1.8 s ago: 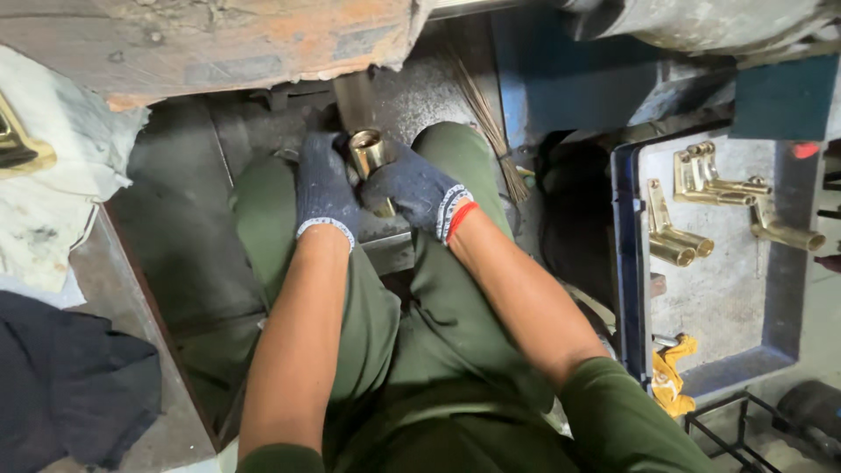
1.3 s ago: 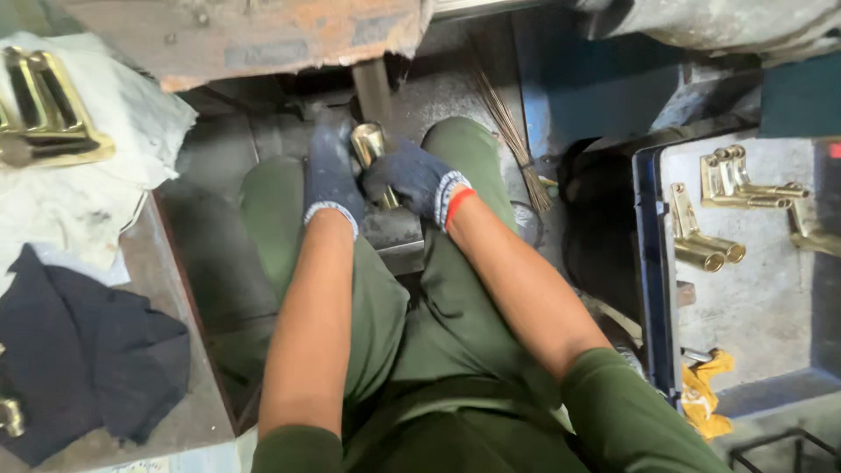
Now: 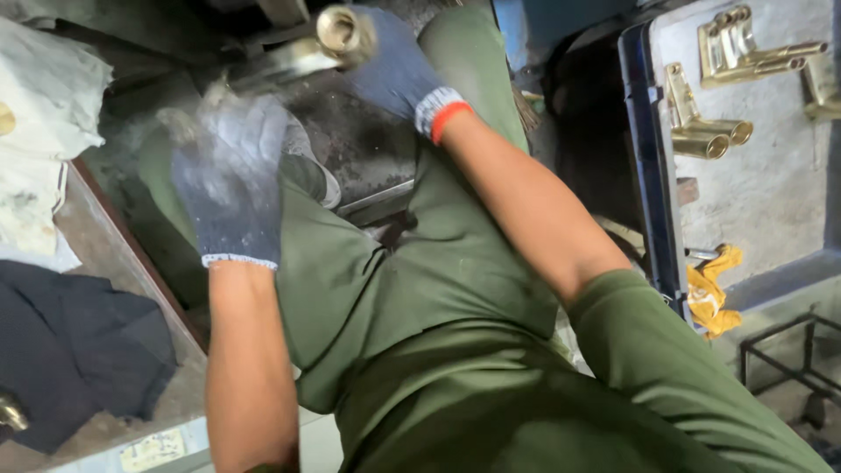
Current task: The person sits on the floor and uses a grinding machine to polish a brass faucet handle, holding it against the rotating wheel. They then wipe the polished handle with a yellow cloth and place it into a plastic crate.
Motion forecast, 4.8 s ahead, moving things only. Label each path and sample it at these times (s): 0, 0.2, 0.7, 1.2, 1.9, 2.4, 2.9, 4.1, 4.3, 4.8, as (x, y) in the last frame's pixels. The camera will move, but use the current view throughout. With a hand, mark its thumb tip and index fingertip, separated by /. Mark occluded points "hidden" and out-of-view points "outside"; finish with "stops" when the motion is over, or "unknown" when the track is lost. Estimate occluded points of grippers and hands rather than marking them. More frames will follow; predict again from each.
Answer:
brass faucet handle: (313, 53) (306, 51) (309, 58) (339, 73) (356, 147) (292, 74) (404, 217) (373, 255) (371, 254) (397, 262)
left hand: (163, 121)/(229, 83) (168, 117)/(222, 83) (172, 115)/(230, 90) (163, 136)/(220, 93) (241, 90)/(279, 72) (253, 62)/(288, 52) (222, 210)/(255, 162) (332, 285)/(362, 291) (355, 279)/(383, 282) (271, 231)/(288, 190)
right hand: (333, 66)/(336, 20) (331, 66)/(332, 35) (342, 94)/(356, 84) (341, 126)/(340, 107) (346, 175)/(320, 165) (272, 54)/(261, 58) (417, 227)/(373, 243) (424, 277)/(388, 238) (431, 272)/(394, 235) (445, 270)/(419, 240)

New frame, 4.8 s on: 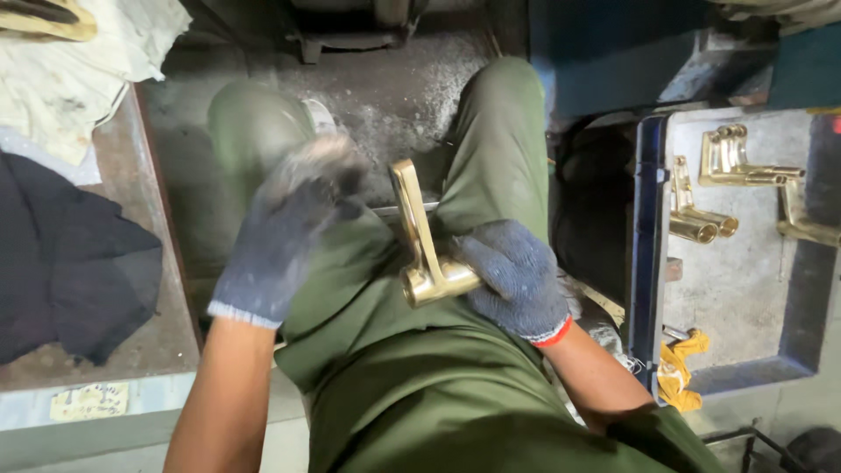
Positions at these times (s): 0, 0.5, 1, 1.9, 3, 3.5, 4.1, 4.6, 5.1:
brass faucet handle: (426, 256) (431, 257) (419, 101) (420, 139) (416, 83) (403, 66) (444, 165) (400, 86) (395, 84)
left hand: (336, 190)/(351, 163) (375, 171)/(404, 134) (391, 43)/(409, 50) (377, 94)/(382, 80) (404, 69)/(414, 62) (400, 81)/(396, 63) (366, 74)/(394, 73) (362, 37)/(387, 61) (365, 35)/(377, 62)
right hand: (465, 277)/(456, 238) (465, 273)/(458, 240) (445, 103)/(440, 78) (438, 165)/(443, 124) (436, 86)/(428, 55) (425, 74)/(417, 48) (420, 225)/(420, 196) (385, 130)/(380, 101) (380, 115)/(373, 99)

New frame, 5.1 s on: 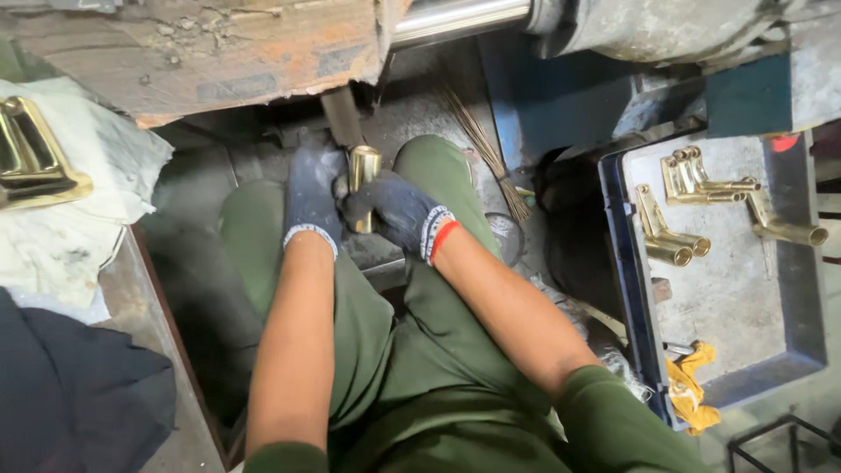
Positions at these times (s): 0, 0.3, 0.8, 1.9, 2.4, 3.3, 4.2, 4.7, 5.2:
brass faucet handle: (363, 177) (393, 257) (404, 253) (409, 306) (392, 320) (353, 154) (353, 249) (342, 157) (339, 154)
left hand: (328, 140)/(344, 160) (341, 219)/(338, 201) (315, 211)/(356, 205) (317, 283)/(325, 254) (374, 333)/(387, 317) (326, 165)/(343, 173) (327, 246)/(335, 241) (327, 185)/(327, 155) (312, 171)/(321, 174)
right hand: (353, 210)/(345, 196) (391, 306)/(382, 275) (406, 313)/(400, 284) (422, 360)/(405, 324) (449, 344)/(414, 300) (402, 129)/(392, 141) (423, 218)/(406, 223) (403, 134)/(394, 149) (392, 138)/(386, 152)

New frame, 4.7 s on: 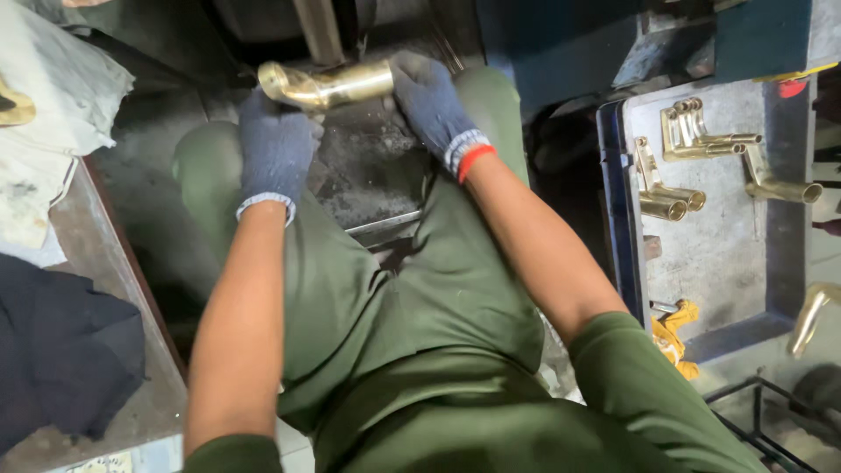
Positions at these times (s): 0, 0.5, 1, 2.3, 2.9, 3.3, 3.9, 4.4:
brass faucet handle: (322, 88) (319, 87) (313, 89) (325, 101) (286, 113) (299, 98) (330, 249) (336, 165)
left hand: (306, 120)/(306, 84) (289, 105)/(299, 108) (273, 99)/(287, 108) (267, 105)/(286, 109) (248, 115)/(270, 127) (274, 114)/(279, 116) (318, 273)/(292, 235) (303, 173)/(303, 155)
right hand: (390, 64)/(380, 82) (378, 72)/(372, 89) (368, 86)/(363, 104) (377, 88)/(369, 120) (344, 102)/(339, 118) (353, 86)/(350, 109) (401, 209)/(381, 203) (405, 140)/(393, 147)

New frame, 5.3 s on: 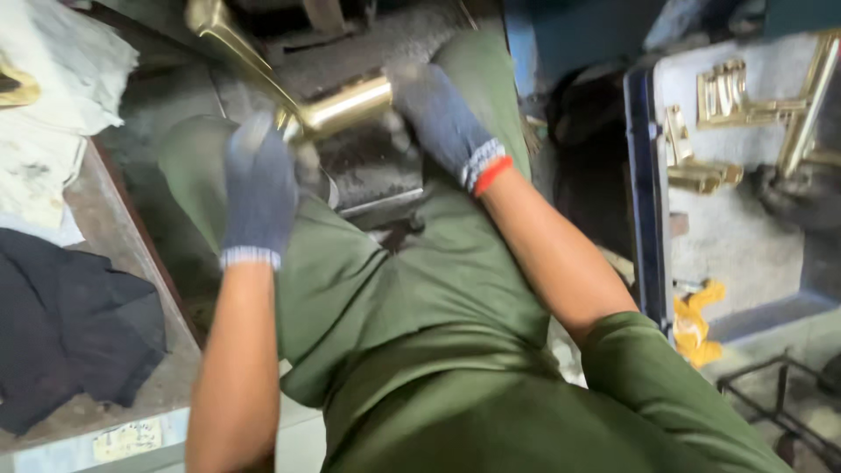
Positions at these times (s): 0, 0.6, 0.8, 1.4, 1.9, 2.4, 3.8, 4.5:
brass faucet handle: (309, 105) (387, 297) (399, 305) (394, 300) (436, 328) (423, 320) (364, 222) (397, 180)
left hand: (277, 122)/(295, 129) (371, 316)/(334, 289) (379, 321)/(358, 291) (372, 340)/(366, 309) (439, 361)/(413, 320) (414, 347)/(404, 319) (321, 264)/(352, 262) (351, 229)/(336, 185)
right hand: (392, 88)/(380, 105) (407, 205)/(398, 212) (415, 208)/(405, 217) (423, 215)/(410, 219) (429, 220)/(415, 219) (425, 214)/(415, 216) (464, 214)/(454, 197) (456, 178)/(444, 173)

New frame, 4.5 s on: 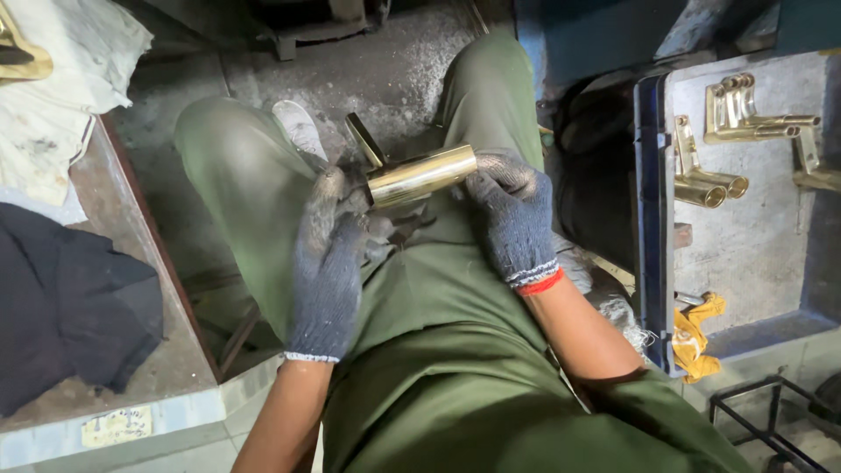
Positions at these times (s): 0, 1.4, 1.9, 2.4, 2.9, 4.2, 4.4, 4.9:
brass faucet handle: (410, 173) (352, 52) (353, 55) (356, 53) (364, 55) (295, 86) (364, 51) (362, 46)
left hand: (362, 220)/(348, 176) (293, 71)/(278, 48) (292, 69)/(281, 46) (308, 75)/(301, 48) (265, 36)/(277, 27) (185, 27)/(229, 33) (232, 2)/outside outside
right hand: (468, 175)/(457, 170) (403, 46)/(400, 54) (402, 35)/(401, 52) (409, 36)/(412, 69) (415, 43)/(417, 62) (387, 3)/(371, 15) outside/(414, 8) outside

